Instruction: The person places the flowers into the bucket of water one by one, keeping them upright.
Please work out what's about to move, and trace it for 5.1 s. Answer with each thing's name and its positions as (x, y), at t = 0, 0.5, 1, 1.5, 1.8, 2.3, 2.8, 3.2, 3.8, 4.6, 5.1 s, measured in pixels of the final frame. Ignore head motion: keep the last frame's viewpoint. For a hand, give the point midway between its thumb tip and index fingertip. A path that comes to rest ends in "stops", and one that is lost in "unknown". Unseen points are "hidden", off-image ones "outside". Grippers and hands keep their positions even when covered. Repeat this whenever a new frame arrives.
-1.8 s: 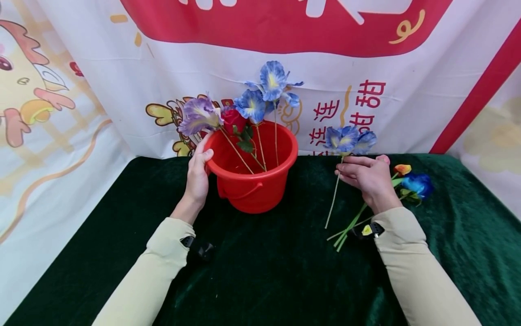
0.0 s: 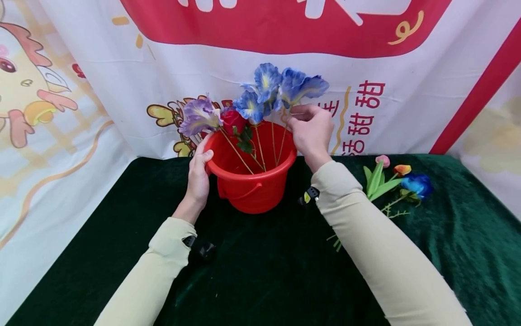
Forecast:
blue iris flower: (298, 88) (284, 107) (289, 119) stops
pink tulip: (382, 162) (382, 162) (382, 162) (382, 162) (382, 162) (382, 162) (379, 162) (370, 156) (382, 112) (378, 47) (333, 42)
right hand: (284, 115) (278, 129) (310, 128) (364, 149) (370, 179) (364, 195) (358, 196) (359, 186) (358, 156) (327, 104) (295, 115)

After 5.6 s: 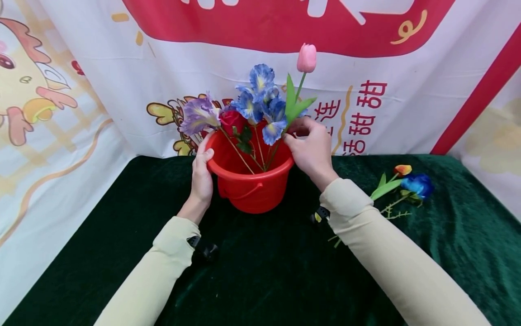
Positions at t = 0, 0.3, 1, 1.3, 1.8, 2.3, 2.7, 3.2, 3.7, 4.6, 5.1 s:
pink tulip: (307, 59) (314, 86) (314, 94) stops
yellow-orange tulip: (403, 170) (403, 170) (403, 170) (403, 170) (403, 170) (404, 172) (401, 168) (365, 159) (370, 125) (373, 72) (345, 62)
right hand: (282, 130) (283, 133) (316, 137) (352, 151) (378, 185) (372, 194) (367, 194) (370, 189) (360, 159) (327, 112) (300, 128)

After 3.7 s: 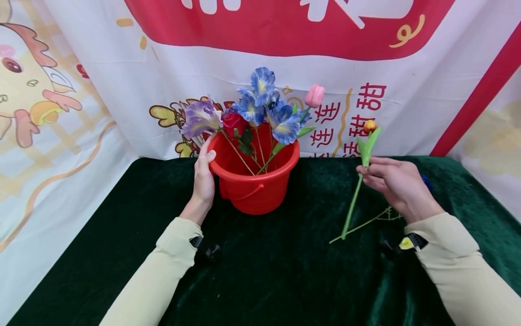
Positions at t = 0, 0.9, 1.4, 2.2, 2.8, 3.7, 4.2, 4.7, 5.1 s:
yellow-orange tulip: (370, 127) (372, 75) (345, 65) (327, 109) stops
blue rose: (427, 183) (427, 183) (427, 183) (427, 183) (420, 183) (413, 184) (414, 143) (387, 133) (314, 209)
right hand: (360, 161) (327, 114) (300, 130) (302, 142) (366, 169) (382, 207) (375, 169) (351, 158) (320, 178)

